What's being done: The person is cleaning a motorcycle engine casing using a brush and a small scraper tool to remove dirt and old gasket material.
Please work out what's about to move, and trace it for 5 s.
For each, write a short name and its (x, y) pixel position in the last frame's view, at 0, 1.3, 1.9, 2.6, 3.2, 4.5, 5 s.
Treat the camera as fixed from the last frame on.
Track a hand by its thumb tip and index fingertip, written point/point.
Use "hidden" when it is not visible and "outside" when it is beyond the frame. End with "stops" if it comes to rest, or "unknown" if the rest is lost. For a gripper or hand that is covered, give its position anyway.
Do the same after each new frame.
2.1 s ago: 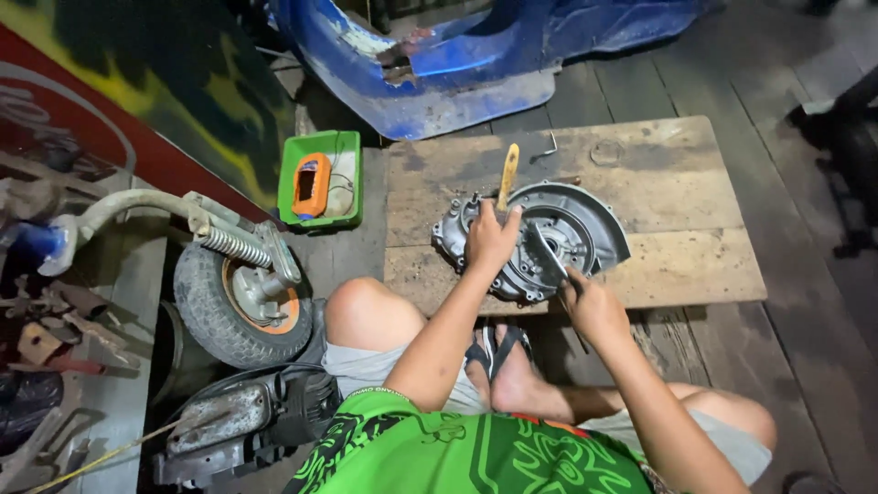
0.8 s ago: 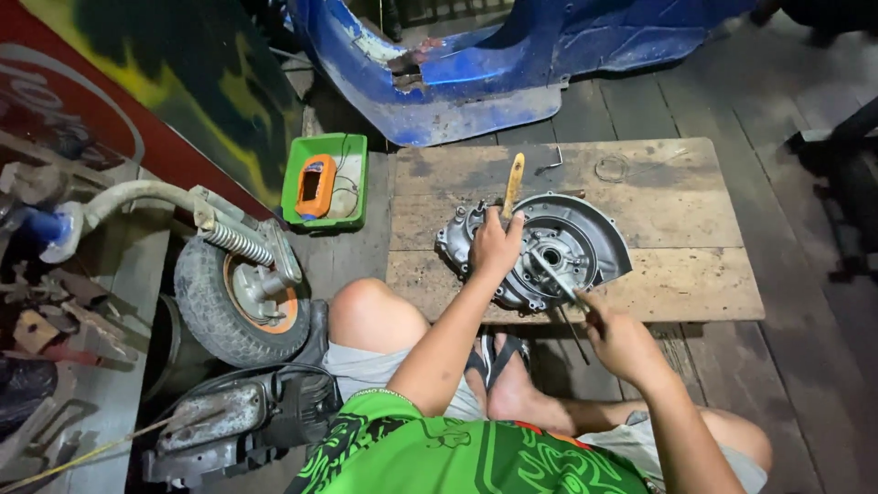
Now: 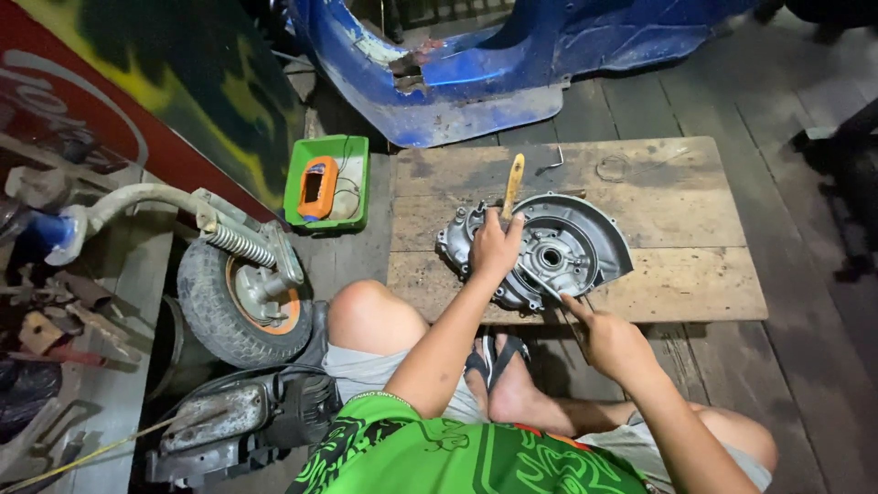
wire brush with red handle: (560, 298) (649, 265) stops
paintbrush with yellow wooden handle: (510, 196) (571, 229) (570, 244) (573, 243) (561, 233) (579, 250) (595, 240)
left hand: (522, 216)/(505, 217) (541, 253)/(543, 232) (527, 241)/(521, 225) (527, 241)/(522, 223) (527, 222)/(515, 213) (503, 211)/(501, 206) (501, 209)/(499, 206)
right hand: (585, 335)/(568, 299) (550, 234)/(553, 241) (554, 246)/(552, 232) (563, 242)/(570, 234) (555, 235)/(559, 225) (559, 253)/(552, 247) (579, 254)/(579, 258)

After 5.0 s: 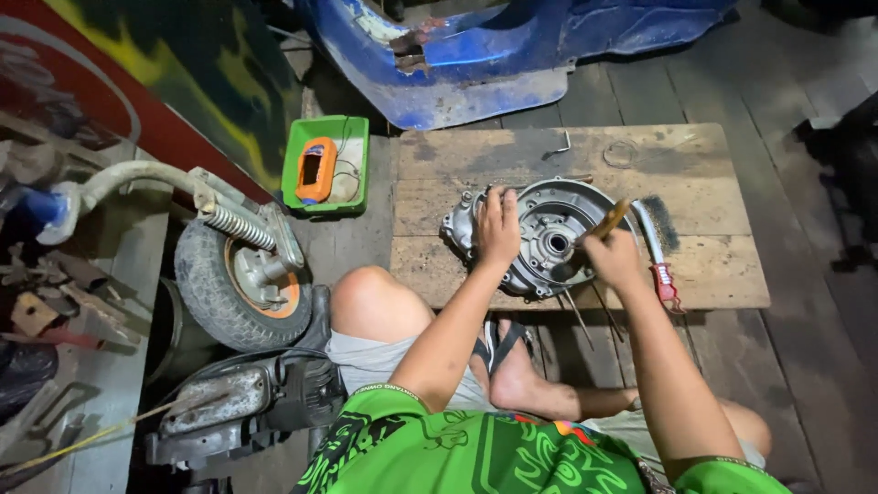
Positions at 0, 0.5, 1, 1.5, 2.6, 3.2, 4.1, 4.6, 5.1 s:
paintbrush with yellow wooden handle: (604, 229) (597, 227) (583, 246) (578, 221) (572, 260) (574, 222) (580, 225) (591, 220) (567, 175)
silver metal engine casing: (536, 237) (537, 237) (541, 238) (542, 242) (520, 267) (537, 242) (544, 232) (544, 240) (544, 229)
left hand: (510, 195)/(508, 191) (514, 197)/(514, 194) (530, 197)/(516, 203) (534, 191)/(520, 205) (525, 227)/(505, 234) (531, 215)/(514, 212) (534, 196)/(527, 194) (527, 196)/(510, 192) (499, 187)/(494, 172)
right hand: (587, 243)/(586, 246) (587, 224)/(587, 216) (564, 251)/(556, 246) (566, 221)/(573, 219) (564, 273)/(569, 259) (557, 226)/(563, 223) (563, 220)/(566, 214) (569, 216)/(575, 218) (548, 181)/(550, 185)

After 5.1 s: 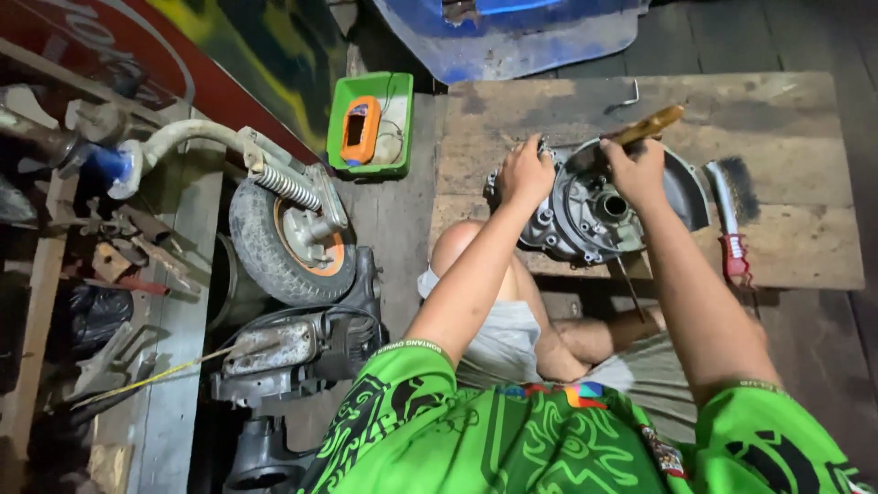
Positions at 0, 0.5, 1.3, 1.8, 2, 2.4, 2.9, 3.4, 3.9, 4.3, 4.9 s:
paintbrush with yellow wooden handle: (626, 139) (640, 145) (694, 175) (702, 152) (621, 150) (617, 191) (614, 201) (631, 193) (641, 197) (630, 206) (644, 160)
left hand: (546, 154)/(540, 137) (548, 161)/(537, 144) (567, 178)/(535, 145) (572, 177)/(533, 142) (565, 166)/(535, 145) (556, 151)/(535, 147) stops
right hand: (602, 146)/(605, 151) (625, 146)/(636, 144) (679, 188)/(694, 187) (690, 157)/(699, 147) (614, 160)/(622, 150) (589, 212)/(593, 202) (599, 223)/(599, 221) (611, 201)/(607, 200) (612, 200)/(612, 194) (608, 200)/(607, 195) (626, 153)/(633, 155)

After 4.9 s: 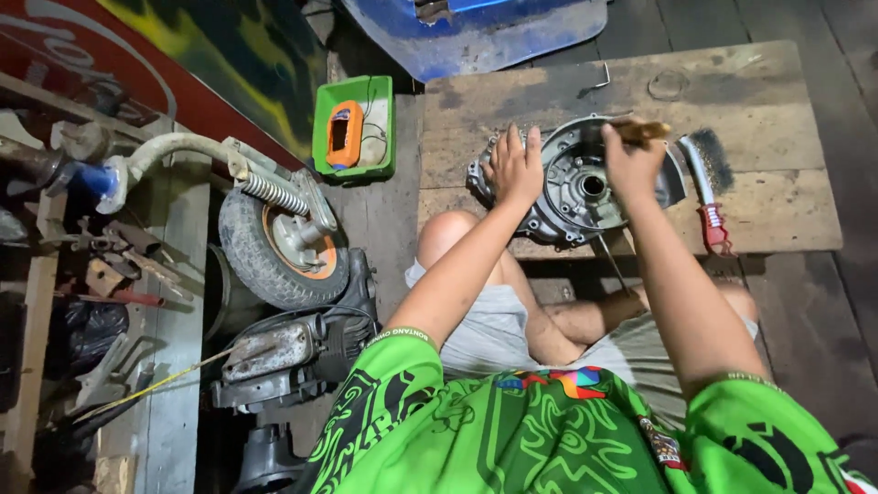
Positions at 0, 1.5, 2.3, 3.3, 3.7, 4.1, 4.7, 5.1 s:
paintbrush with yellow wooden handle: (624, 133) (630, 154) (619, 165) (649, 195) (618, 190) (637, 185) (618, 174) (638, 182)
silver metal engine casing: (576, 180) (575, 182) (577, 180) (576, 182) (581, 184) (575, 181) (548, 167) (576, 176)
left hand: (534, 130)/(512, 127) (532, 132)/(511, 129) (533, 131)/(513, 128) (534, 132)/(513, 130) (537, 131)/(515, 129) (541, 131)/(514, 126) (533, 111)/(502, 108) (552, 126)/(523, 124)
right hand: (606, 127)/(613, 129) (590, 157)/(593, 149) (594, 164)/(593, 160) (629, 175)/(637, 178) (596, 182)/(596, 178) (620, 177)/(621, 171) (584, 175)/(588, 169) (603, 179)/(610, 180)

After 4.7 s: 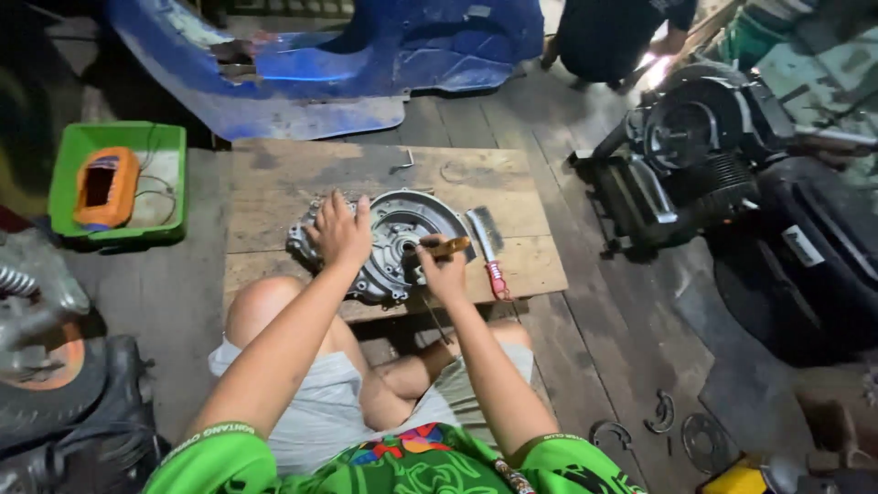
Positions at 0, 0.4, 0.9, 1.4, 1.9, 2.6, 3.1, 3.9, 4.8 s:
paintbrush with yellow wooden handle: (439, 248) (456, 254) (449, 237) (431, 258) (434, 232) (441, 230) (445, 248) (406, 266) (421, 247)
silver metal engine casing: (381, 246) (407, 252) (403, 254) (405, 255) (409, 257) stops
left hand: (362, 198)/(334, 195) (380, 211)/(356, 208) (374, 213)/(349, 210) stops
right hand: (413, 251)/(415, 246) (429, 253)/(435, 254) (433, 234)/(436, 228) (403, 275)/(407, 268) (413, 229)/(417, 225) (424, 227)/(427, 224) (426, 281)/(426, 272) (398, 285)/(402, 276) (408, 248)/(407, 242)

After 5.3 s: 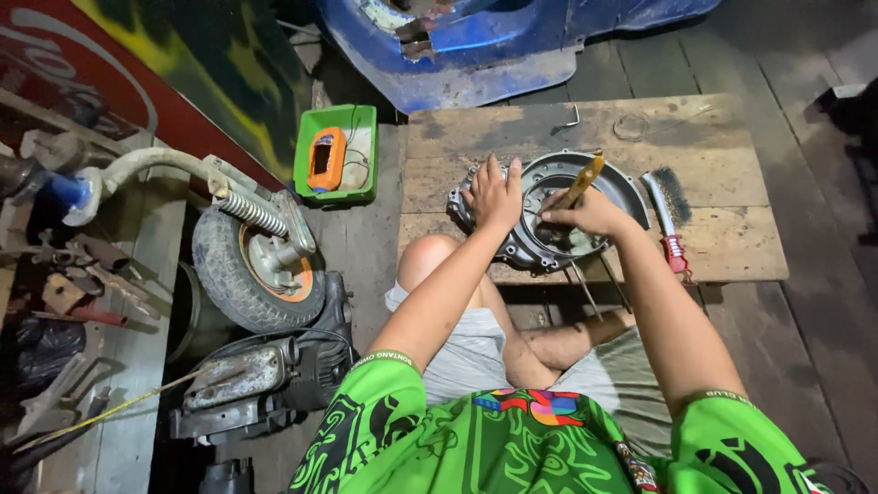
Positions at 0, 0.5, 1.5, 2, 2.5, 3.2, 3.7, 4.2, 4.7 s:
wire brush with red handle: (668, 225) (668, 225) (668, 225) (668, 225) (668, 225) (668, 225) (667, 223) (632, 224) (611, 222)
paintbrush with yellow wooden handle: (573, 193) (556, 206) (564, 201) (580, 185) (571, 184) (546, 168) (546, 171) (538, 176) (545, 181)
left hand: (516, 162)/(492, 157) (516, 161)/(492, 158) (517, 158)/(493, 156) (515, 158)/(491, 156) (546, 167)/(517, 140) (552, 183)/(544, 168) (546, 180)/(537, 170) (541, 187)/(527, 179) (537, 189)/(527, 189)
right hand: (543, 220)/(545, 211) (547, 207)/(548, 198) (536, 218)/(538, 211) (551, 197)/(551, 187) (557, 189)/(567, 185) (568, 211)/(578, 174) (664, 250)/(686, 221) (628, 247)/(631, 218) (612, 242)/(613, 222)

